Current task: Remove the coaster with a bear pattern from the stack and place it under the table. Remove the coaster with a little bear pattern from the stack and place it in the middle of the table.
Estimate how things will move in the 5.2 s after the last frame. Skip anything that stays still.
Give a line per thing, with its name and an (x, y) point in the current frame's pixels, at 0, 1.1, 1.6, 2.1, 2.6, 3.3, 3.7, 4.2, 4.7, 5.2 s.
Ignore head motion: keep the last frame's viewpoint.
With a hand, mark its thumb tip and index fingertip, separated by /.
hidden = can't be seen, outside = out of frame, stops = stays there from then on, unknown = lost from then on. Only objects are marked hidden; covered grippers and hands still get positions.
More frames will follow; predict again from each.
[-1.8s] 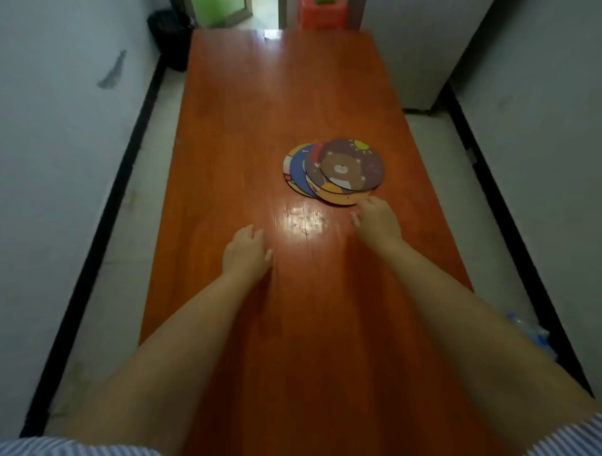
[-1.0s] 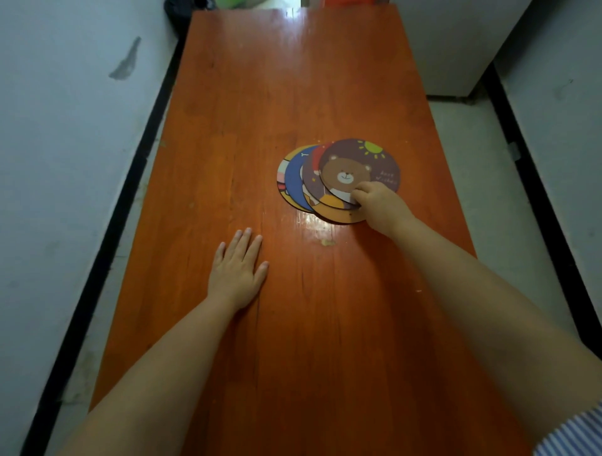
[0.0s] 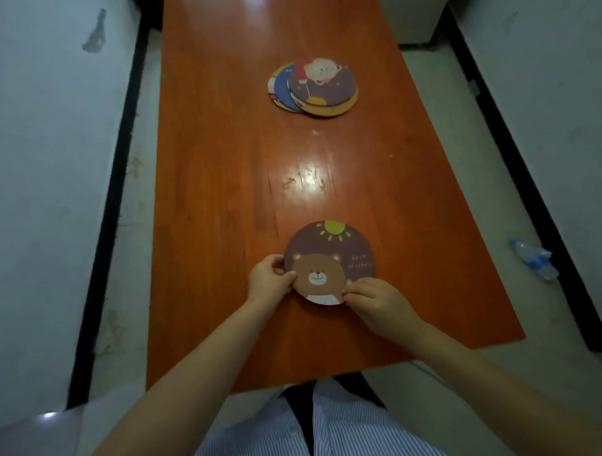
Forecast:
purple coaster with brown bear and sun: (329, 262) (336, 314) (343, 311) stops
purple coaster with little bear and balloon: (323, 82) (323, 82) (323, 82) (323, 82) (323, 82) (312, 68) (312, 61) (240, 60) (193, 123) (174, 133)
left hand: (292, 270)/(286, 258) (301, 324)/(285, 310) (168, 307)/(163, 303) (78, 241)/(85, 232) (163, 127)/(170, 124) (237, 69)/(251, 59) (235, 71)/(251, 65) (228, 67)/(241, 58) (214, 136)/(233, 127) (199, 137)/(207, 135)
right hand: (350, 303)/(349, 301) (375, 306)/(386, 297) (237, 283)/(240, 270) (169, 251)/(185, 226) (216, 143)/(229, 151) (292, 89)/(310, 87) (298, 91)/(303, 94) (233, 114)/(236, 105) (184, 192)/(188, 180) (214, 187)/(229, 198)

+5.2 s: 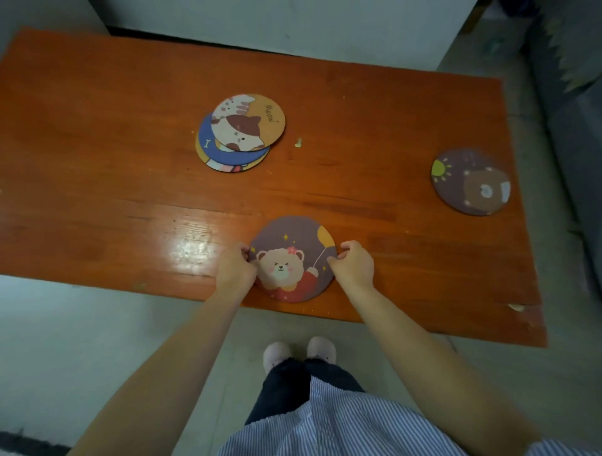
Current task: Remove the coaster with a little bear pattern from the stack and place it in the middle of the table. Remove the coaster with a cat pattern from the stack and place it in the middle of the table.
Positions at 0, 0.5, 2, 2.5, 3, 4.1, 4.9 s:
purple coaster with little bear and balloon: (293, 259) (306, 259) (285, 257) stops
orange Meow cat coaster: (248, 122) (248, 122) (248, 122) (249, 121) (133, 186) (108, 220) (107, 230)
left hand: (253, 261)/(251, 254) (269, 258)/(262, 251) (106, 187)/(100, 168) (102, 188)/(97, 166) (78, 183)/(88, 179) (74, 229)/(52, 226) (9, 213)/(14, 203)
right hand: (330, 254)/(342, 244) (346, 253)/(350, 250) (204, 161)/(217, 161) (237, 148)/(237, 144) (151, 223)/(140, 209) (158, 205)/(161, 204) (87, 205)/(95, 189)

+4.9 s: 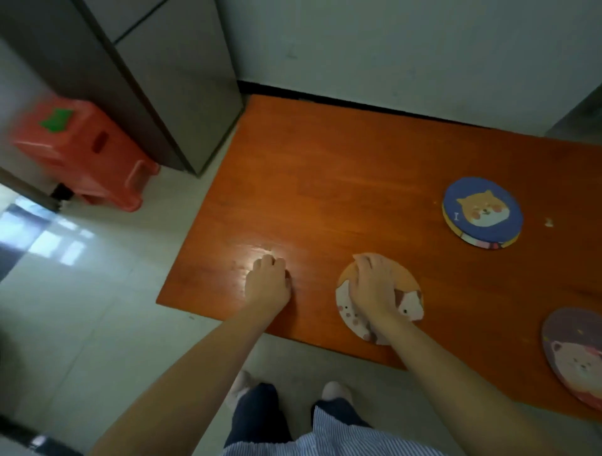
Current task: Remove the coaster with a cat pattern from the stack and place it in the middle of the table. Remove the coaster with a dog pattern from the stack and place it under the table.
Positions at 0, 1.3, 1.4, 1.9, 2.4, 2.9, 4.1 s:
blue dog coaster: (483, 210) (483, 210) (483, 210) (483, 210) (483, 210) (482, 205) (274, 184)
left hand: (286, 273)/(280, 262) (143, 84)/(151, 86) (172, 81)/(179, 84) (288, 120)/(293, 123) (372, 164)/(388, 162) (379, 166)/(388, 168) (302, 158)/(315, 172)
right hand: (356, 271)/(356, 254) (200, 99)/(211, 97) (219, 98)/(229, 98) (296, 152)/(309, 158) (407, 194)/(416, 205) (452, 201)/(454, 204) (286, 198)/(300, 209)

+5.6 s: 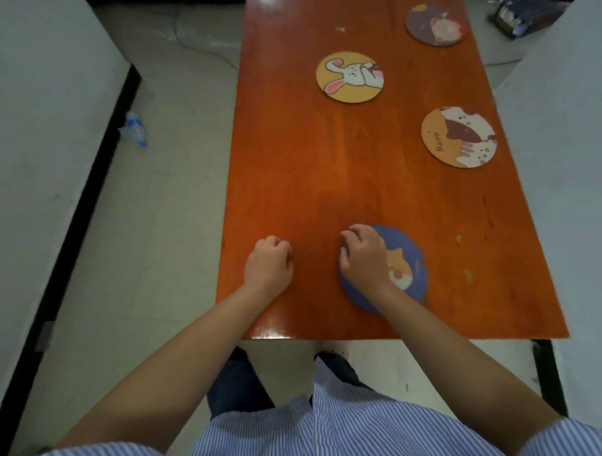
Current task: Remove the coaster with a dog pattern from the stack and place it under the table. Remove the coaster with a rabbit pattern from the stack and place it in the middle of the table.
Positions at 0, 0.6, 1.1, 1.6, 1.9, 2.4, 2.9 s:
yellow rabbit coaster: (350, 77) (350, 77) (350, 77) (353, 89) (316, 90) (291, 67) (284, 76)
left hand: (289, 258)/(287, 250) (204, 180)/(212, 174) (264, 92)/(272, 90) (280, 54)/(297, 54) (286, 28)/(298, 33) (286, 34)/(301, 41) (290, 39)/(292, 43)
right hand: (347, 253)/(347, 240) (255, 187)/(270, 175) (303, 121)/(309, 127) (323, 101)/(335, 98) (295, 78)/(293, 87) (301, 66)/(301, 81) (280, 97)/(285, 104)

